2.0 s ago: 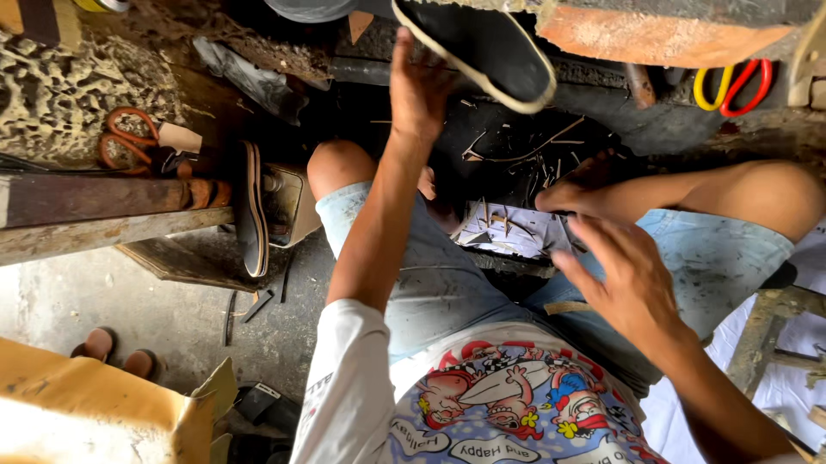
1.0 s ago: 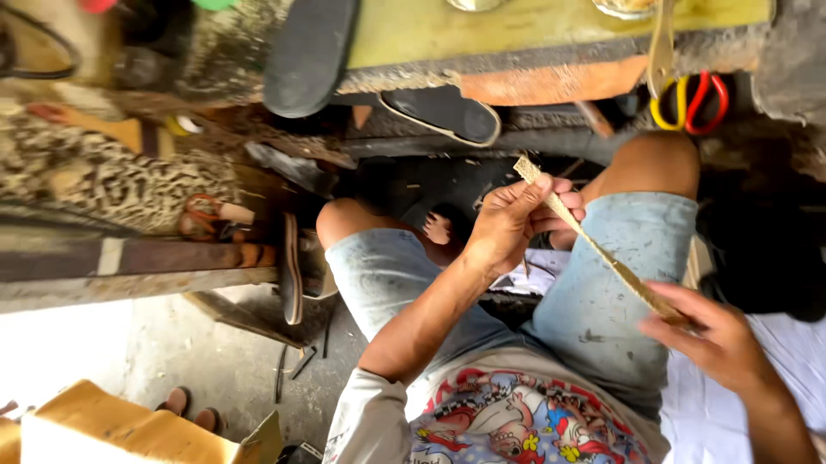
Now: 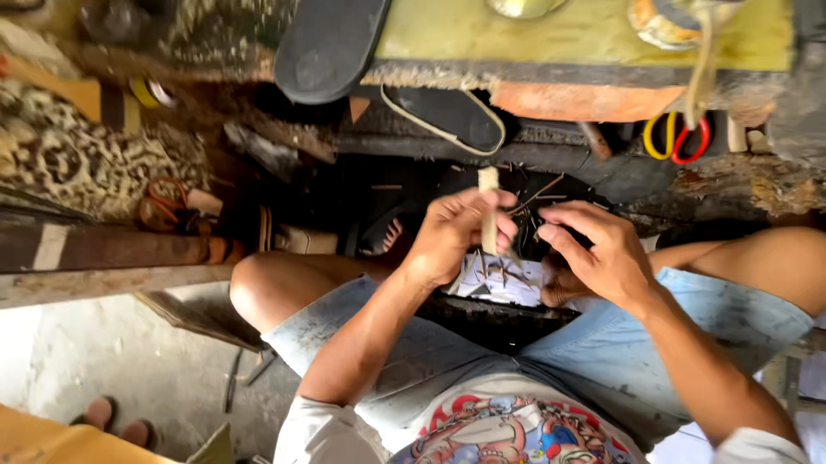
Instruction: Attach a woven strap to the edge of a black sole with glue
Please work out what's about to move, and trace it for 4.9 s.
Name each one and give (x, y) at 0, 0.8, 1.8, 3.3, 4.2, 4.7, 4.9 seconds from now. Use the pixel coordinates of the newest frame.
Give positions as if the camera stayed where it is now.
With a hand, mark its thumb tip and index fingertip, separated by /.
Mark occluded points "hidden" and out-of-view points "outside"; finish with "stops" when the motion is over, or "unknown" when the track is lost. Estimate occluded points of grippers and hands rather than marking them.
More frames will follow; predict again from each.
woven beige strap: (489, 213) (479, 222) (451, 207) (482, 216) stops
wooden-handled glue brush: (702, 62) (702, 62) outside (552, 173) (556, 179) (551, 175) (578, 171)
left hand: (491, 199)/(509, 200) (487, 210)/(498, 210) (462, 187)/(475, 192) (480, 228)/(487, 235) (478, 226)/(485, 231) stops
right hand: (548, 233)/(542, 217) (741, 62)/outside outside (546, 182)/(548, 197) (548, 189)/(540, 196) (547, 187)/(545, 196) (577, 181)/(571, 186)

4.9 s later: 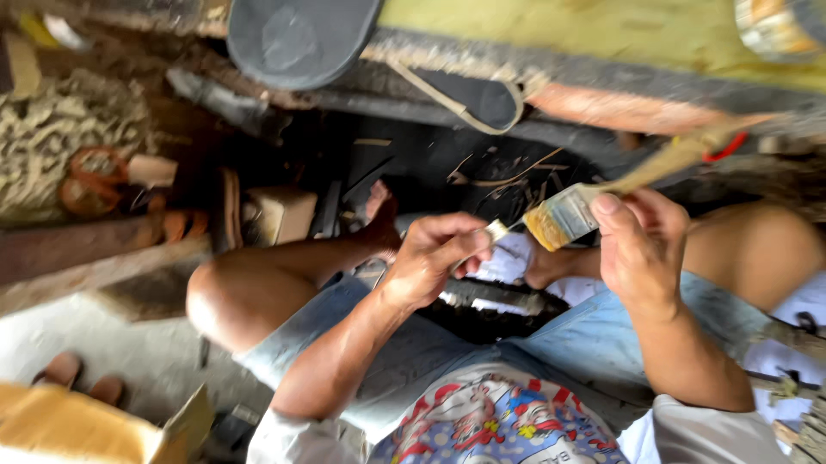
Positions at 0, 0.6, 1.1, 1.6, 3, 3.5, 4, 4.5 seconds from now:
woven beige strap: (494, 232) (490, 198) (553, 225) hidden (543, 326) stops
black stitched sole: (302, 36) (302, 36) (302, 36) (552, 255) (469, 295) (469, 290) (470, 287) (481, 287)
wooden-handled glue brush: (613, 191) (785, 52) (785, 52) (785, 52) hidden hidden hidden hidden
left hand: (486, 237)/(488, 243) (485, 214)/(488, 199) (293, 84)/(334, 92) (403, 275)/(380, 253) (432, 323)/(428, 305) (432, 324)/(430, 307) (447, 334)/(429, 307) (526, 336)/(512, 319)
right hand: (607, 198)/(598, 200) (653, 212)/(645, 188) (546, 236)/(532, 237) unknown

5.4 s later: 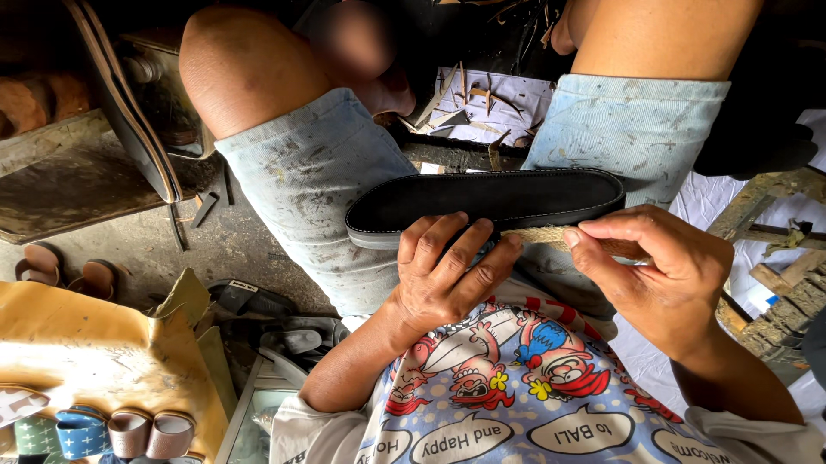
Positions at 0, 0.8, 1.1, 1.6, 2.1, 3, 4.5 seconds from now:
woven beige strap: (549, 236) (578, 239) (582, 235) (592, 227) (598, 218) (604, 327) (616, 300)
black stitched sole: (485, 204) (479, 206) (484, 202) (483, 197) (483, 201) (498, 260) (496, 252)
left hand: (516, 246)/(517, 243) (554, 242)/(536, 210) (552, 237)/(537, 203) (553, 229)/(538, 206) (547, 224)/(536, 198) (550, 325)/(565, 290) (551, 309)/(568, 268)
right hand: (572, 233)/(586, 230) (574, 242)/(582, 213) (611, 244)/(635, 228) (607, 222)/(629, 205) (572, 227)/(588, 169) (632, 341)/(664, 333) (622, 310)/(660, 279)

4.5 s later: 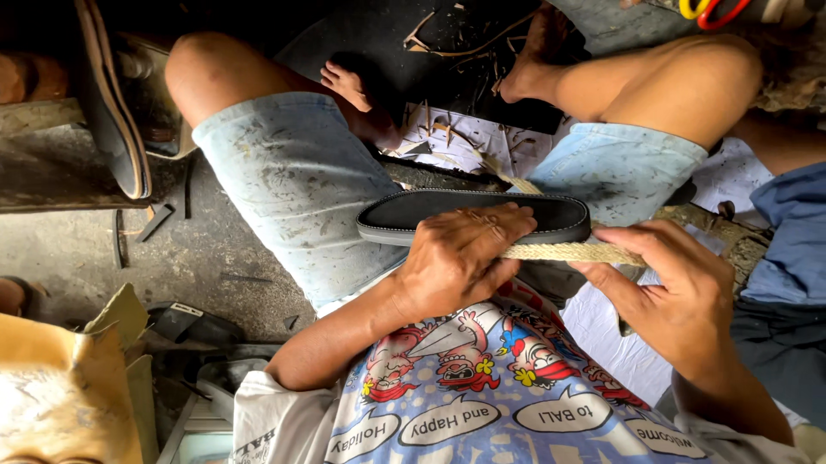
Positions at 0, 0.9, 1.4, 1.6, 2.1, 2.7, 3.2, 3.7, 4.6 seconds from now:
woven beige strap: (568, 253) (594, 231) (604, 228) (601, 222) (556, 226) (587, 227) (549, 285) (534, 281) (537, 236)
black stitched sole: (474, 215) (492, 201) (498, 197) (500, 195) (484, 198) (485, 206) (479, 223) (467, 222) (469, 201)
left hand: (519, 258)/(530, 227) (559, 236)/(559, 204) (560, 225)/(559, 205) (560, 225)/(558, 205) (515, 223)/(516, 201) (568, 255)/(569, 204) (512, 278)/(532, 254) (498, 282)/(518, 256) (497, 261)/(509, 214)
right hand: (572, 266)/(598, 237) (584, 235)/(592, 233) (584, 234)/(587, 230) (579, 227)/(583, 227) (568, 216)/(575, 211) (573, 231)/(580, 226) (601, 291)/(608, 286) (566, 277)/(585, 280) (574, 212)/(585, 224)

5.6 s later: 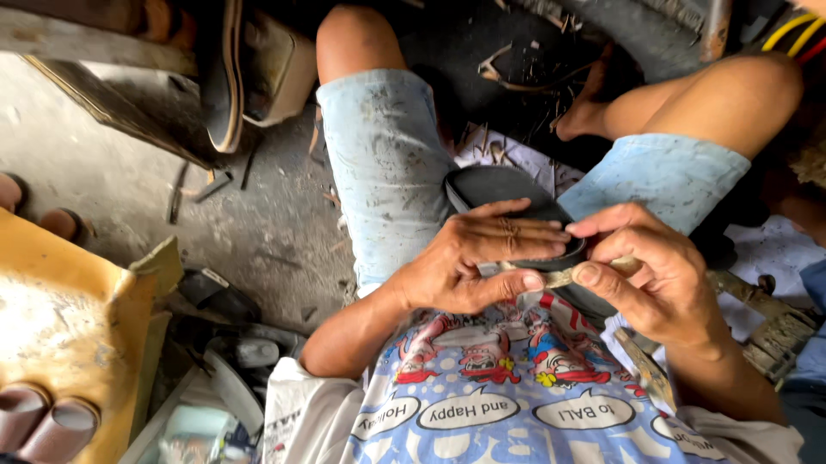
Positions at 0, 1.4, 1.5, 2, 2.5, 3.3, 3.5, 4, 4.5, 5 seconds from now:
black sole with woven trim: hidden outside (538, 11) (532, 67) outside hidden hidden hidden hidden hidden
woven beige strap: (561, 276) (609, 175) (591, 171) (555, 160) (582, 173) (632, 286) (602, 268) (590, 256) (596, 249) (578, 238)
black stitched sole: (514, 213) (600, 140) (584, 137) (548, 138) (579, 134) (599, 183) (601, 198) (603, 189) (605, 182) (598, 180)
left hand: (538, 285)/(564, 251) outside (410, 29)/outside (422, 99)/(430, 71) outside (547, 276)/(571, 232) (555, 263)/(577, 228) (559, 262)/(574, 218) (556, 261)/(575, 217) (549, 238)/(556, 213)
right hand: (585, 269)/(594, 276) (660, 198)/(660, 212) (648, 193)/(647, 207) (618, 178)/(617, 190) (633, 192)/(638, 207) (641, 296)/(666, 256) (638, 292)/(643, 280) (624, 274)/(632, 267) (625, 266)/(627, 253) (610, 241)/(609, 237)

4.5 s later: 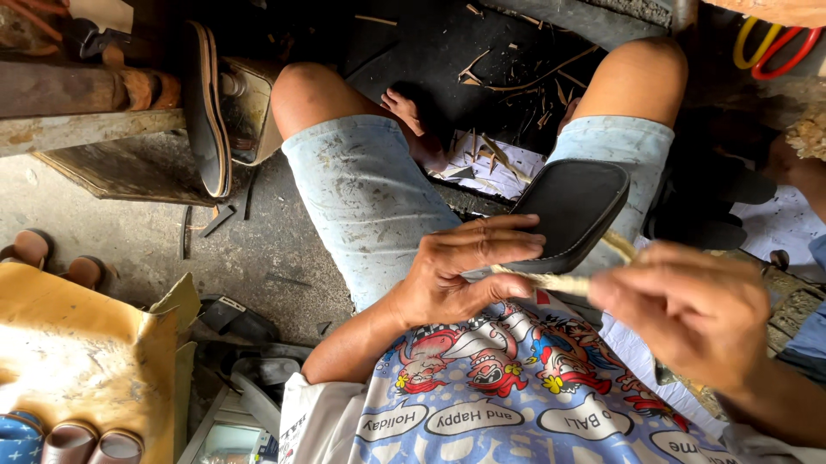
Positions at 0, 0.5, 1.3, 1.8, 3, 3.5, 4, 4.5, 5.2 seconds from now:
woven beige strap: (561, 282) (544, 273) (483, 250) (453, 240) (447, 231) (458, 235) (450, 237) (458, 231) (467, 226)
black stitched sole: (563, 217) (555, 216) (513, 199) (484, 193) (479, 186) (489, 184) stops
left hand: (525, 297)/(538, 253) (514, 277)/(520, 250) (469, 259)/(475, 234) (422, 239)/(428, 222) (418, 231)/(427, 218) (448, 249)/(440, 235) (428, 245)/(414, 228) (440, 230)/(431, 222) (435, 231)/(428, 233)
right hand: (590, 298)/(591, 284) (575, 272)/(575, 267) (501, 244)/(506, 247) (484, 237)/(487, 231) (470, 223)/(472, 219) (470, 242)/(469, 236) (475, 234)/(476, 228) (471, 232)/(476, 227) (496, 216)/(506, 214)

